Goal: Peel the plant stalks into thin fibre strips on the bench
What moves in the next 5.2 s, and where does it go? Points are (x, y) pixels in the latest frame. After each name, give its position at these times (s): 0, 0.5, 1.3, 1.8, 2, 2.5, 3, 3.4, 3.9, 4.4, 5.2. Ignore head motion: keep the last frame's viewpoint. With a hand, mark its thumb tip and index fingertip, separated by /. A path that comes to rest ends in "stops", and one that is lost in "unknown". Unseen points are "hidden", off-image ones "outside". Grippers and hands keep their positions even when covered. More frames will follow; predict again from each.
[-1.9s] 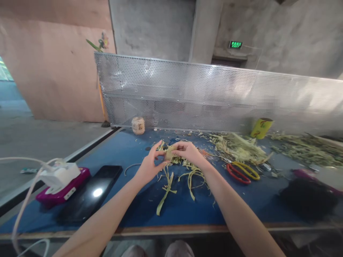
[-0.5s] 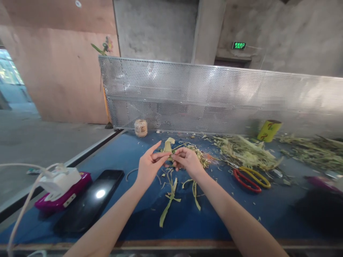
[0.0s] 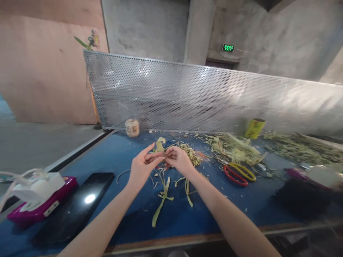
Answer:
broad pale green stalk strip: (160, 146) (159, 145) (159, 155) (162, 154) (161, 154) (162, 151) (163, 149) (161, 147) (161, 146) (160, 145) (161, 150)
left hand: (163, 157)/(154, 143) (165, 158)/(154, 143) (161, 160)/(157, 152) (164, 161)/(150, 139) (161, 160)/(149, 139) (160, 162)/(145, 137) (160, 160)/(145, 138) (160, 156)/(135, 139) (160, 156)/(139, 140) (161, 158)/(140, 137) (160, 156)/(146, 141)
right hand: (162, 159)/(167, 155) (162, 157)/(166, 156) (164, 163)/(159, 162) (164, 156)/(165, 156) (164, 158)/(167, 157) (164, 159)/(168, 159) (164, 159)/(169, 155) (165, 157)/(163, 158) (164, 159)/(161, 160) (164, 157)/(165, 159) (166, 160)/(159, 159)

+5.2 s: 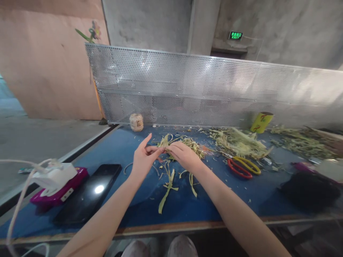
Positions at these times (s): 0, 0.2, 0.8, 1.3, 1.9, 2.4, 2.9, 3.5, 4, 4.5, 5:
broad pale green stalk strip: (165, 142) (165, 143) (164, 151) (165, 150) (165, 149) (191, 134) (218, 131) (164, 148) (229, 136) hidden hidden
narrow green stalk with crosspiece: (168, 189) (168, 189) (168, 189) (168, 189) (168, 189) (168, 189) (168, 189) (168, 189) (168, 189) (168, 189) (166, 150)
left hand: (165, 148)/(151, 134) (166, 152)/(152, 133) (164, 153)/(159, 134) (164, 155)/(156, 134) (165, 151)/(158, 134) (154, 144)/(147, 136) (146, 146)/(143, 137) (158, 148)/(155, 140) (161, 149)/(159, 138) (170, 153)/(164, 137) (162, 148)/(157, 136)
right hand: (171, 152)/(164, 151) (170, 153)/(165, 151) (171, 151)/(166, 152) (168, 154)/(168, 154) (168, 152)/(168, 149) (204, 128)/(207, 130) (224, 123)/(226, 121) (166, 152)/(165, 153) (225, 136)/(247, 127) (177, 156)/(169, 135) (169, 150)/(166, 153)

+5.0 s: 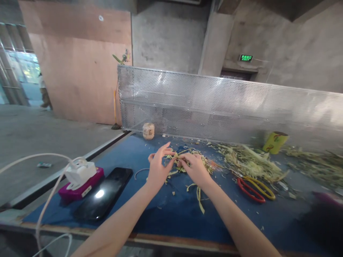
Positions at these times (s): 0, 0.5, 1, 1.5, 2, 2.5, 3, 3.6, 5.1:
narrow green stalk with crosspiece: (176, 160) (178, 163) (181, 165) (180, 165) stops
left hand: (174, 158)/(170, 145) (175, 162)/(175, 147) (180, 168)/(185, 155) (181, 168)/(186, 153) (178, 167)/(177, 147) (176, 167)/(182, 150) (179, 168)/(182, 150) (178, 167)/(177, 147) (179, 168)/(181, 150)
right hand: (180, 160)/(176, 162) (180, 161)/(178, 159) (182, 163)/(183, 165) (184, 164)/(181, 163) (180, 166)/(181, 167) (182, 167)/(181, 169) (181, 168)/(183, 173) (181, 166)/(183, 170) (181, 169)/(183, 173)

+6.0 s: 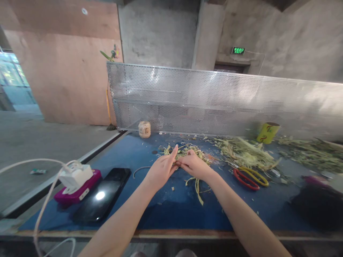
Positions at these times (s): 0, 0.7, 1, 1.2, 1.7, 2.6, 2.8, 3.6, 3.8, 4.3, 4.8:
red and yellow scissors: (248, 177) (248, 177) (248, 177) (248, 177) (248, 177) (243, 176) (244, 176) (248, 167) (237, 169) (190, 180) (168, 179)
narrow green stalk with crosspiece: (177, 163) (177, 162) (176, 162) (176, 162) (176, 159) (172, 164) (172, 164) (172, 164) (169, 162) (165, 153) (162, 152)
left hand: (177, 165)/(177, 147) (178, 166)/(176, 146) (177, 165)/(172, 144) (177, 165)/(173, 144) (176, 162)/(162, 138) (178, 160)/(161, 138) (179, 162)/(166, 139) (177, 164)/(170, 143) (175, 160)/(163, 139) (163, 149)/(157, 144) (159, 149)/(152, 144)
right hand: (179, 162)/(181, 170) (178, 161)/(181, 166) (178, 161)/(181, 167) (177, 162)/(181, 168) (181, 155)/(183, 163) (247, 178)/(247, 175) (249, 178)/(249, 176) (246, 163)/(252, 162) unknown

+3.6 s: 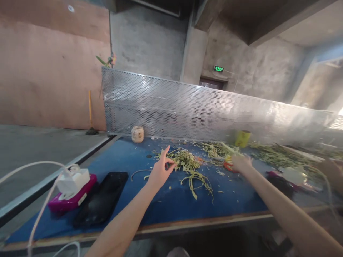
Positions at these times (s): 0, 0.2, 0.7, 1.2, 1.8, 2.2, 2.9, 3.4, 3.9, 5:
red and yellow scissors: (230, 165) (223, 167) (191, 174) (174, 175) (172, 174) (172, 173) (175, 174) (190, 178) (193, 182) (198, 181)
narrow green stalk with crosspiece: (171, 164) (169, 163) (163, 155) (161, 155) (162, 158) (162, 159) (164, 159) (171, 161) (172, 162) (174, 163)
left hand: (175, 165)/(170, 146) (174, 161)/(163, 143) (163, 152)/(155, 147) (159, 152)/(151, 148) (161, 154)/(153, 151) (163, 155)/(155, 151) (167, 154)/(157, 149) (174, 159)/(164, 144) (175, 162)/(170, 145) (176, 163)/(173, 147)

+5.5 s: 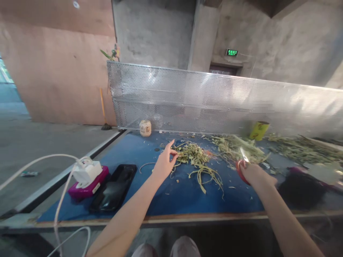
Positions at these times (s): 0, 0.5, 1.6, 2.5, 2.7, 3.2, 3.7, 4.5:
red and yellow scissors: (245, 163) (243, 172) stops
narrow green stalk with crosspiece: (175, 156) (175, 158) (180, 158) (176, 153) (175, 152) (172, 148) (175, 156) (179, 153)
left hand: (177, 156)/(175, 141) (180, 160)/(174, 143) (181, 160)/(170, 138) (175, 158)/(168, 131) (170, 161)/(156, 137) (161, 144)/(151, 139) (169, 151)/(159, 146) (179, 158)/(169, 136)
right hand: (238, 162)/(243, 170) (206, 158)/(206, 155) (182, 158)/(184, 161) (180, 156)/(180, 159) (181, 154)/(181, 157) (183, 153)/(180, 155) (180, 153)/(181, 161) (181, 152)/(183, 160)

